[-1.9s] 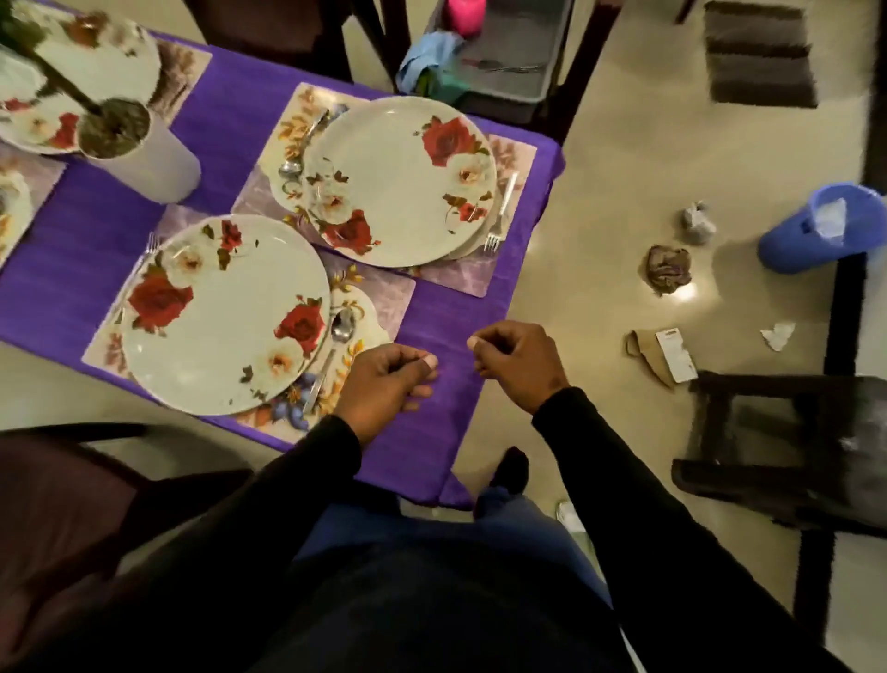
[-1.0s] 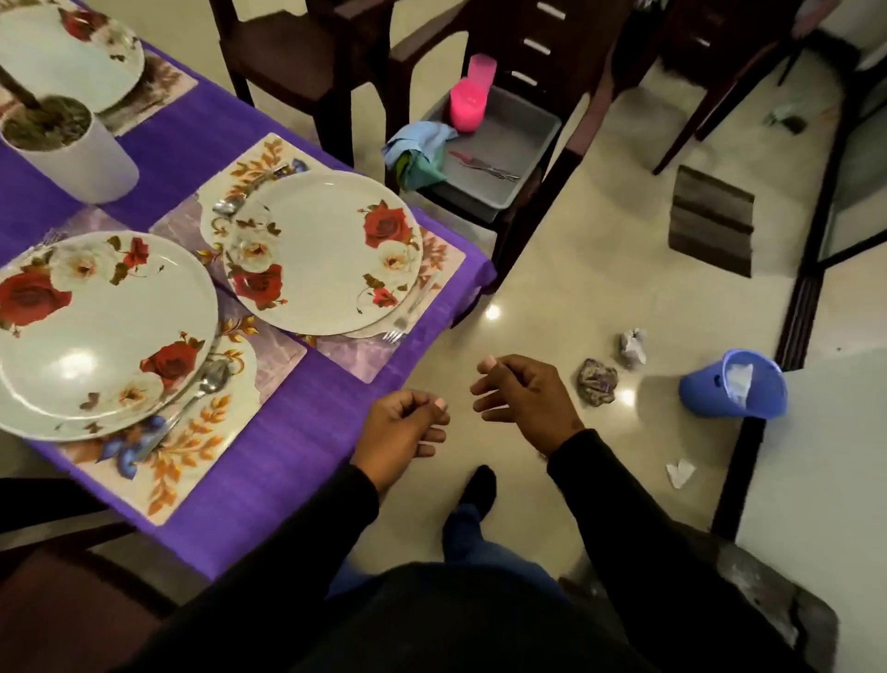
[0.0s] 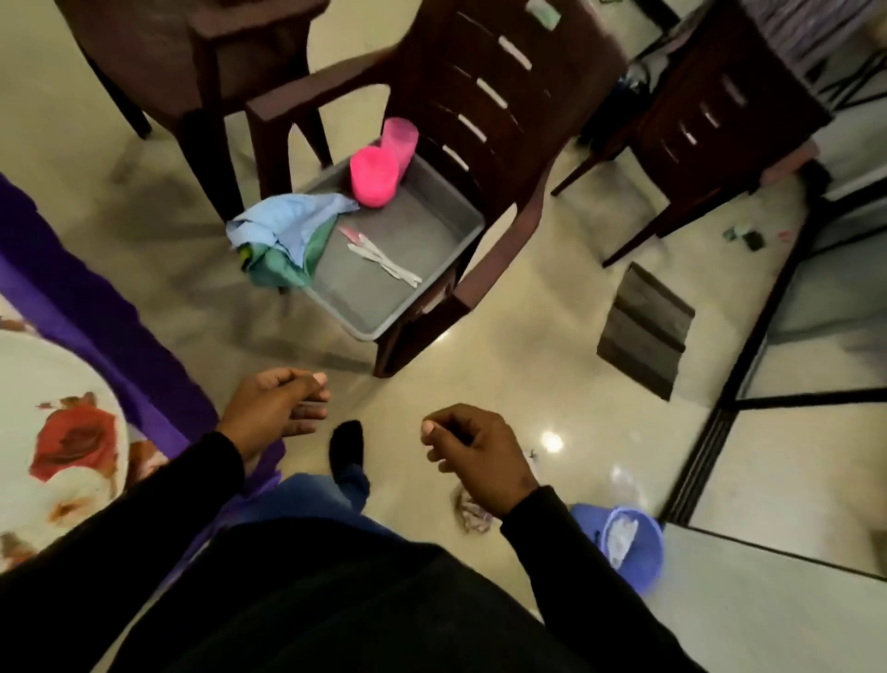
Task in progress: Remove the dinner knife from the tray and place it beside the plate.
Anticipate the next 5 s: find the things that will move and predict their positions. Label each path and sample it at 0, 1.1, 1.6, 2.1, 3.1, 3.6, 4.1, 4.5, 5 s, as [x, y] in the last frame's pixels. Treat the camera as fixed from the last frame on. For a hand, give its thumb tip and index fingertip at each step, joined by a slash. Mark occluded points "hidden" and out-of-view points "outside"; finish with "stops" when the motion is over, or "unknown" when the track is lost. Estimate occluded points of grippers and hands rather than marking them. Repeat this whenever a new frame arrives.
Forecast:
silver dinner knife: [383, 258] [377, 252] [382, 263] [381, 267] [377, 273] [376, 264] [348, 170] [311, 30] [264, 172]
left hand: [322, 375]/[324, 386] [364, 243]/[360, 244] [348, 219]/[343, 224] [360, 224]/[359, 229] [359, 247]/[360, 243] [366, 235]/[360, 244] [335, 127]/[328, 141] outside [285, 137]/[302, 157]
right hand: [427, 423]/[424, 430] [391, 251]/[398, 248] [397, 269]/[397, 256] [394, 267]/[395, 261] [390, 272]/[390, 264] [389, 263]/[389, 267] [374, 174]/[368, 181] [352, 35]/[375, 46] [304, 158]/[333, 182]

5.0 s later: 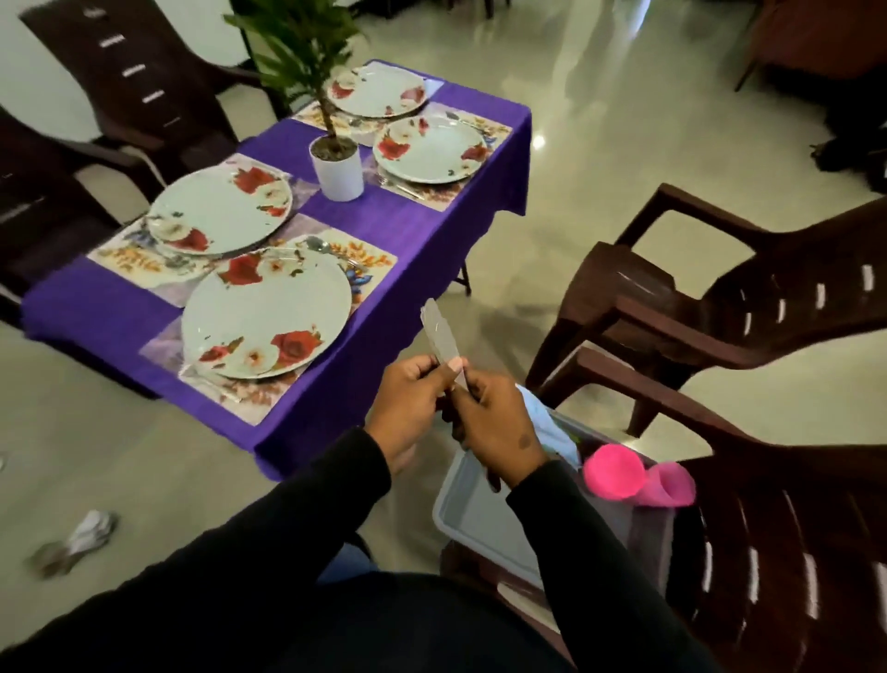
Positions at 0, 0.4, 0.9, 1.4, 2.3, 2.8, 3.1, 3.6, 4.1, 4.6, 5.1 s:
silver dinner knife: hidden [302, 332] [232, 271] [216, 283] [293, 225] [338, 229] [343, 241] stops
silver dinner knife: [452, 364] [294, 354] [195, 330] [168, 315] [275, 241] [338, 250] [351, 265] hidden hidden hidden [356, 263]
left hand: [459, 361]/[463, 379] [300, 322]/[313, 339] [193, 298]/[209, 305] [197, 282]/[197, 296] [301, 237]/[309, 240] [368, 247]/[366, 245] [379, 256]/[371, 260] [375, 251]/[363, 268] [377, 253]/[359, 277] [378, 255]/[361, 278] [370, 246]/[372, 262]
right hand: [454, 379]/[443, 405] [304, 339]/[310, 372] [245, 276]/[235, 291] [216, 278]/[214, 279] [281, 206]/[271, 199] [329, 218]/[318, 215] [333, 230]/[318, 225] [327, 234]/[310, 233] [327, 236]/[310, 235] [327, 236]/[309, 235] [329, 215]/[313, 207]

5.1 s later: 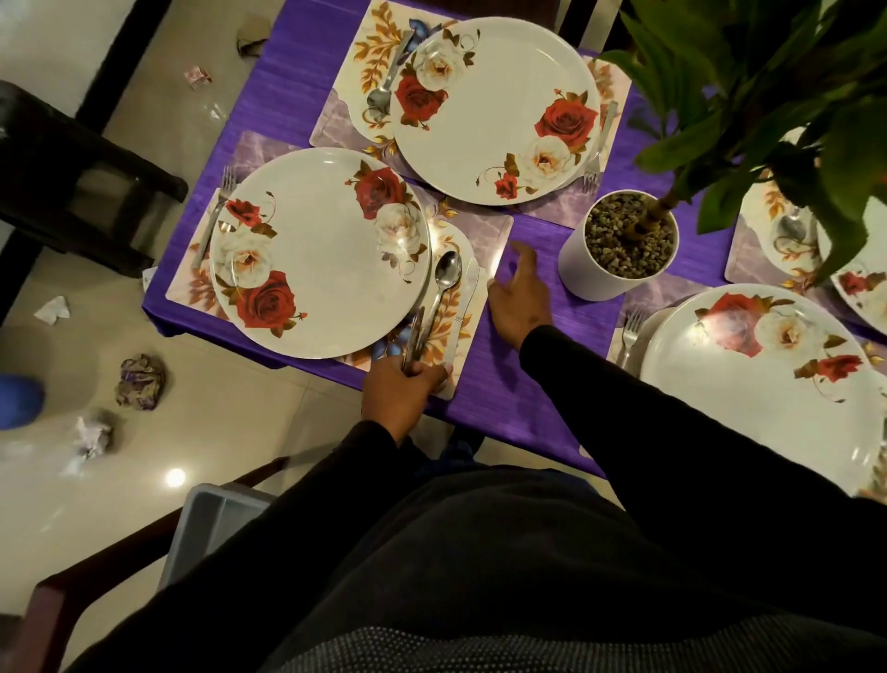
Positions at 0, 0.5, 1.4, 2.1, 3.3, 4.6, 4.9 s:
silver dinner knife: hidden [527, 343] [878, 453] outside outside outside outside
silver dinner knife: [412, 347] [493, 389] [835, 462] outside [844, 553] [852, 560] [854, 561]
left hand: [444, 362]/[431, 368] [538, 353]/[542, 373] [862, 475]/[856, 490] outside outside/[840, 537] outside/[858, 547] outside/[867, 550]
right hand: [495, 278]/[511, 245] [540, 313]/[541, 325] outside outside outside outside outside

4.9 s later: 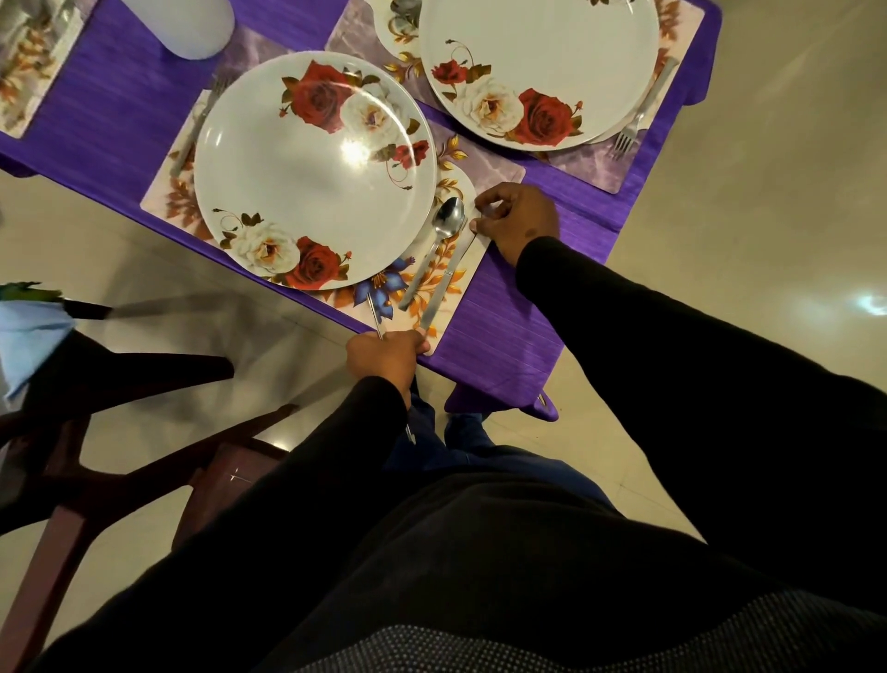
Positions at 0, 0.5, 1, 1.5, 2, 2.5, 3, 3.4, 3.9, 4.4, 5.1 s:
silver dinner knife: [448, 278] [447, 275] [460, 251] stops
silver dinner knife: hidden hidden hidden [643, 268] outside outside outside outside outside outside outside
silver dinner knife: [381, 336] [377, 333] [444, 343] [643, 255] outside outside outside outside outside outside outside
left hand: [422, 329]/[405, 333] [417, 326]/[399, 332] [447, 286]/[483, 305] [682, 207]/[690, 236] outside outside outside outside outside outside outside
right hand: [470, 221]/[477, 203] [470, 208]/[478, 198] [497, 173]/[491, 196] [659, 174]/[657, 180] outside outside outside outside outside outside outside/[377, 4]

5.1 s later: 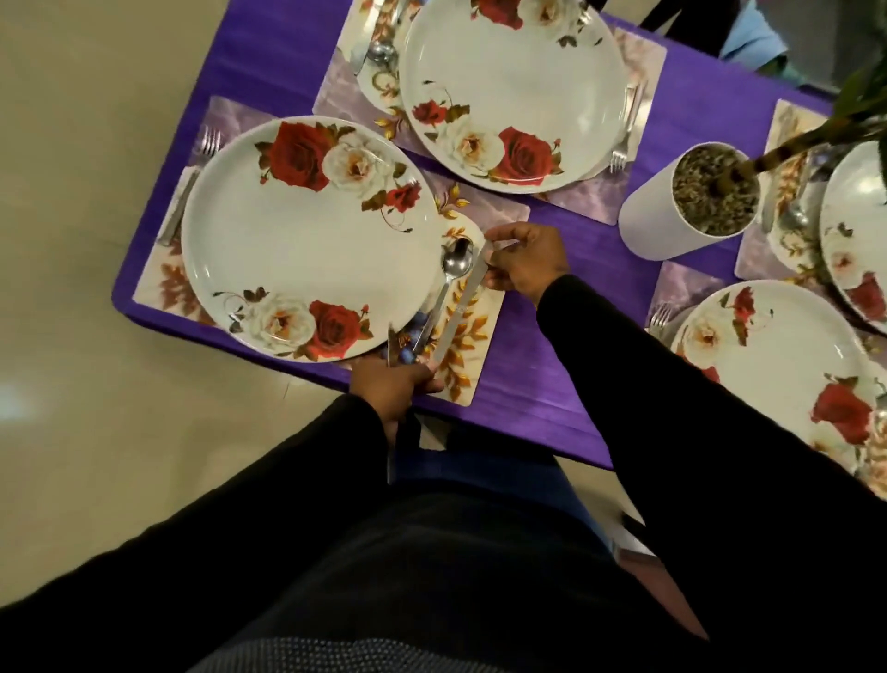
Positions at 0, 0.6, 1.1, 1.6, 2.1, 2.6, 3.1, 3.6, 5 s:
silver dinner knife: [392, 364] [400, 377] [401, 377] [457, 425] [601, 424] [803, 386] [885, 415] outside [874, 449]
left hand: [434, 365]/[427, 368] [451, 364]/[443, 378] [448, 365]/[445, 380] [451, 349]/[464, 365] [629, 333]/[653, 380] [813, 398]/[812, 430] [876, 462]/[875, 463] outside [858, 507]/[846, 510]
right hand: [491, 260]/[487, 246] [490, 257]/[495, 248] [488, 256]/[492, 248] [518, 240]/[525, 253] [603, 318]/[607, 319] [864, 321]/[858, 321] outside outside outside

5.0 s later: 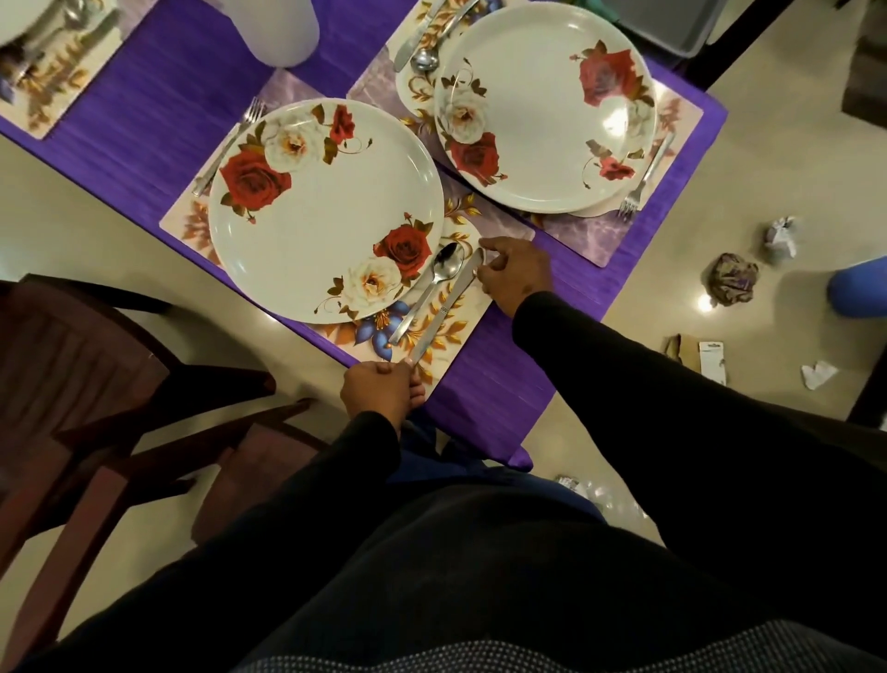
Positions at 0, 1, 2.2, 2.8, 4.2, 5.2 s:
left hand: [408, 360]/[407, 367] [405, 357]/[407, 367] [410, 371]/[388, 370] [409, 369]/[389, 371] [394, 333]/[387, 355] [602, 306]/[608, 326]
right hand: [481, 268]/[482, 242] [484, 263]/[486, 236] [475, 272]/[487, 240] [472, 279]/[482, 252] [465, 259]/[480, 238] [583, 246]/[590, 265]

